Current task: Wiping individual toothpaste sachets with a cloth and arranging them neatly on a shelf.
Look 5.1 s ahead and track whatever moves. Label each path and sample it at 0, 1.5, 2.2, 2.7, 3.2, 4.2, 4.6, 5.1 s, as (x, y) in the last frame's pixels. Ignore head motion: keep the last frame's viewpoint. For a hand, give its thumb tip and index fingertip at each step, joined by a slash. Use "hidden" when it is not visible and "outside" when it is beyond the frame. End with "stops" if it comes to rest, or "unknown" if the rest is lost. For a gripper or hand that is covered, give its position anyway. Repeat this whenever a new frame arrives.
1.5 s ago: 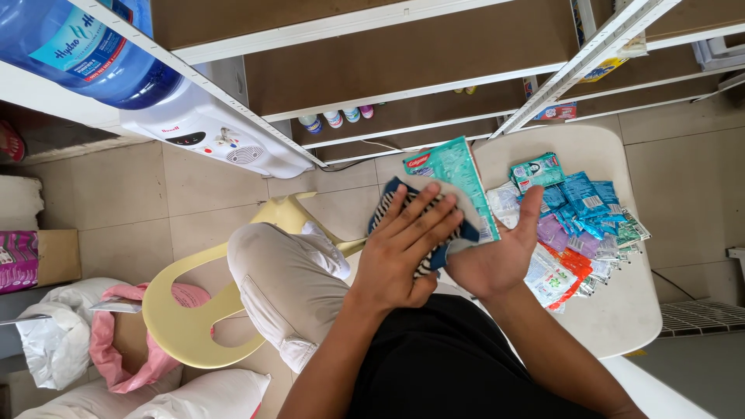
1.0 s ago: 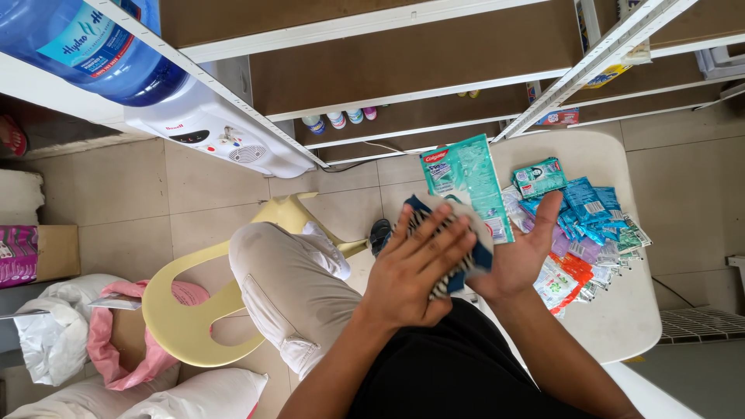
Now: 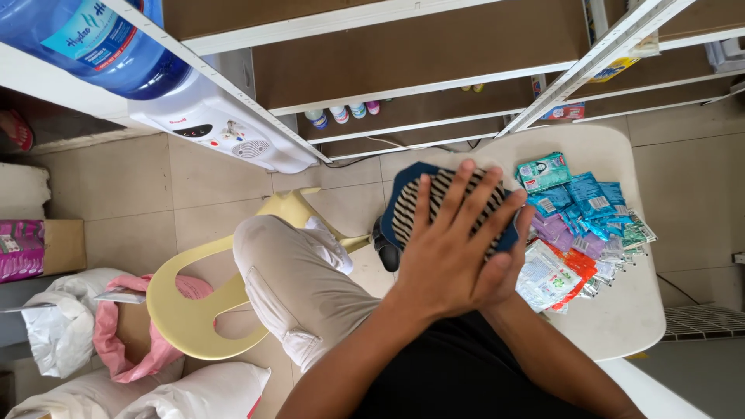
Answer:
blue striped cloth: (446, 213) (403, 158) (408, 165) (370, 147) (396, 159) (384, 146) (375, 136) (378, 145)
green Colgate toothpaste sachet: hidden (441, 226) (443, 195) (409, 162) (411, 134) (414, 139) (422, 176) (422, 191)
left hand: (508, 248)/(515, 185) (406, 128)/(406, 130) (425, 170)/(415, 145) (385, 147)/(376, 130) (410, 166)/(421, 148) (398, 176)/(395, 117) (391, 173)/(391, 112) (399, 176)/(402, 123)
right hand: (528, 214)/(476, 181) (467, 248)/(439, 192) (465, 209)/(436, 164) (424, 168)/(425, 152) (444, 144)/(417, 144) (444, 200)/(431, 179) (433, 197)/(414, 167) (435, 212)/(415, 191)

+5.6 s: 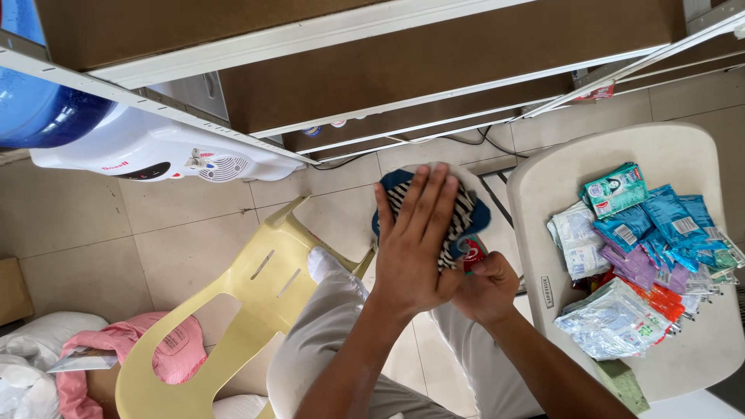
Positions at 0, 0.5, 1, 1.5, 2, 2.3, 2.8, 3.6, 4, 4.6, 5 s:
blue striped cloth: (433, 215) (450, 218) (450, 230) (458, 233) (439, 223) (432, 224) (432, 220) (443, 217) (433, 203) (428, 201) (419, 215)
green Colgate toothpaste sachet: (468, 247) (446, 164) (469, 185) (447, 173) (460, 178) (457, 178) (460, 178) (476, 190) (475, 202) (476, 238) (465, 242)
left hand: (459, 264)/(461, 182) (474, 266)/(490, 197) (468, 276)/(500, 231) (471, 277)/(505, 228) (456, 270)/(486, 224) (445, 273)/(474, 231) (447, 274)/(469, 218) (461, 252)/(464, 183) (461, 242)/(451, 174) (476, 241)/(476, 177) (471, 217)/(456, 166)
right hand: (485, 268)/(461, 243) (537, 210)/(470, 193) (554, 213)/(481, 186) (552, 209)/(458, 191) (526, 203)/(527, 175) (556, 191)/(459, 178) (520, 198)/(463, 185) (500, 230)/(470, 186) (505, 230)/(474, 190) (526, 214)/(451, 192) (508, 225)/(434, 203)

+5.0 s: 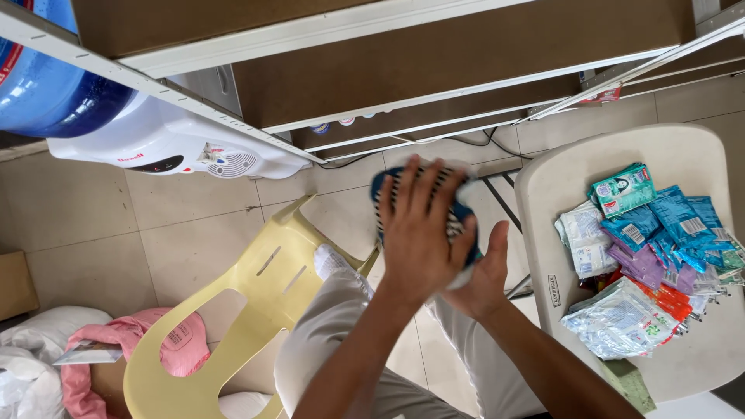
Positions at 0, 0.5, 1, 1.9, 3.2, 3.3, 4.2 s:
blue striped cloth: (424, 214) (418, 208) (412, 198) (407, 206) (400, 203) (396, 197) (406, 202)
green Colgate toothpaste sachet: (468, 242) (456, 247) (444, 252) (461, 202) (445, 209) (446, 214) (464, 190)
left hand: (475, 216)/(461, 167) (471, 207)/(433, 160) (428, 177)/(408, 175) (422, 188)/(412, 168) (412, 172)/(406, 198) (413, 172)/(406, 184) (405, 171)/(404, 207)
right hand: (511, 226)/(438, 204) (496, 225)/(435, 208) (460, 232)/(425, 220) (469, 211)/(470, 194) (435, 240)/(436, 201) (438, 243)/(441, 209) (461, 207)/(475, 178)

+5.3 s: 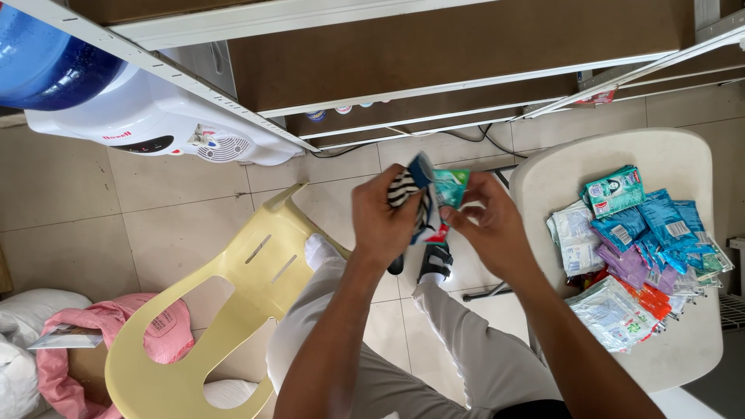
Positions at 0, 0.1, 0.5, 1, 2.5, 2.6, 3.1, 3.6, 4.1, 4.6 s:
blue striped cloth: (414, 196) (393, 183) (456, 228) (450, 208) (384, 194) (375, 190) (348, 196) (410, 189) (365, 163) (349, 174)
green Colgate toothpaste sachet: (446, 200) (426, 187) (471, 184) (474, 165) (411, 191) (408, 185) (392, 153) outside outside outside
left hand: (417, 186)/(415, 188) (402, 180)/(404, 182) (471, 235)/(484, 204) (471, 256)/(500, 194) (412, 186)/(407, 176) (401, 180)/(394, 181) (340, 170)/(355, 171) (432, 176)/(436, 172) (441, 154)/(444, 144) (427, 157)/(431, 152)
right hand: (443, 211)/(451, 196) (456, 206)/(467, 204) (510, 164)/(459, 140) (541, 158)/(463, 132) (443, 206)/(422, 116) (421, 173)/(433, 108) (418, 191)/(407, 164) outside outside outside

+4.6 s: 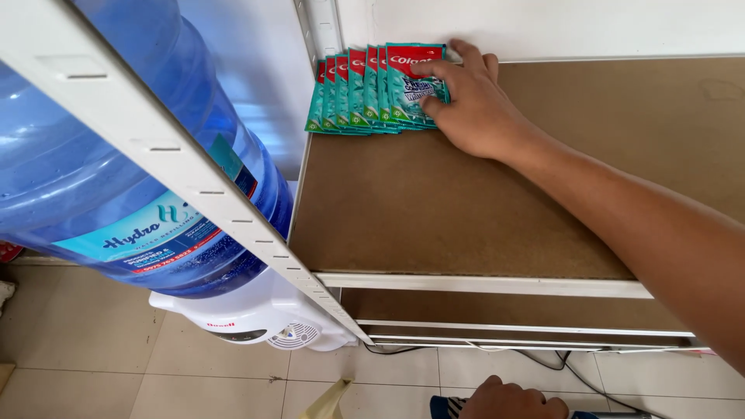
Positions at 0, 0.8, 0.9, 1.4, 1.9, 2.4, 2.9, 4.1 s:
blue striped cloth: (449, 407) outside outside outside outside outside outside outside
green Colgate toothpaste sachet: (417, 84) (528, 165) (528, 165) (528, 165) (528, 165) (528, 165) (528, 165) hidden
left hand: outside/(548, 415) outside outside outside outside outside outside outside
right hand: (429, 101)/(420, 69) (545, 349)/(561, 312) (581, 415)/(592, 378) outside outside outside outside outside

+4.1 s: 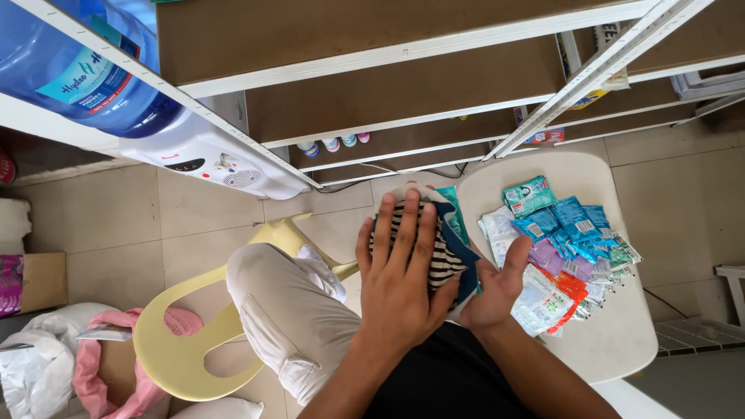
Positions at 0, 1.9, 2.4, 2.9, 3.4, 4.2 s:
blue striped cloth: (426, 244) (421, 257) (410, 263) (434, 275) (421, 265) (436, 273)
green Colgate toothpaste sachet: (454, 212) (460, 249) (460, 285) (426, 220) (463, 245) (462, 220)
left hand: (466, 275)/(434, 208) (455, 281)/(446, 225) (449, 282)/(437, 227) (465, 300)/(470, 243) (453, 292)/(455, 239) (471, 304)/(481, 249)
right hand: (486, 264)/(519, 234) (506, 243)/(450, 224) (496, 252)/(443, 234) (512, 231)/(451, 219) (501, 245)/(464, 225) (518, 250)/(473, 222)

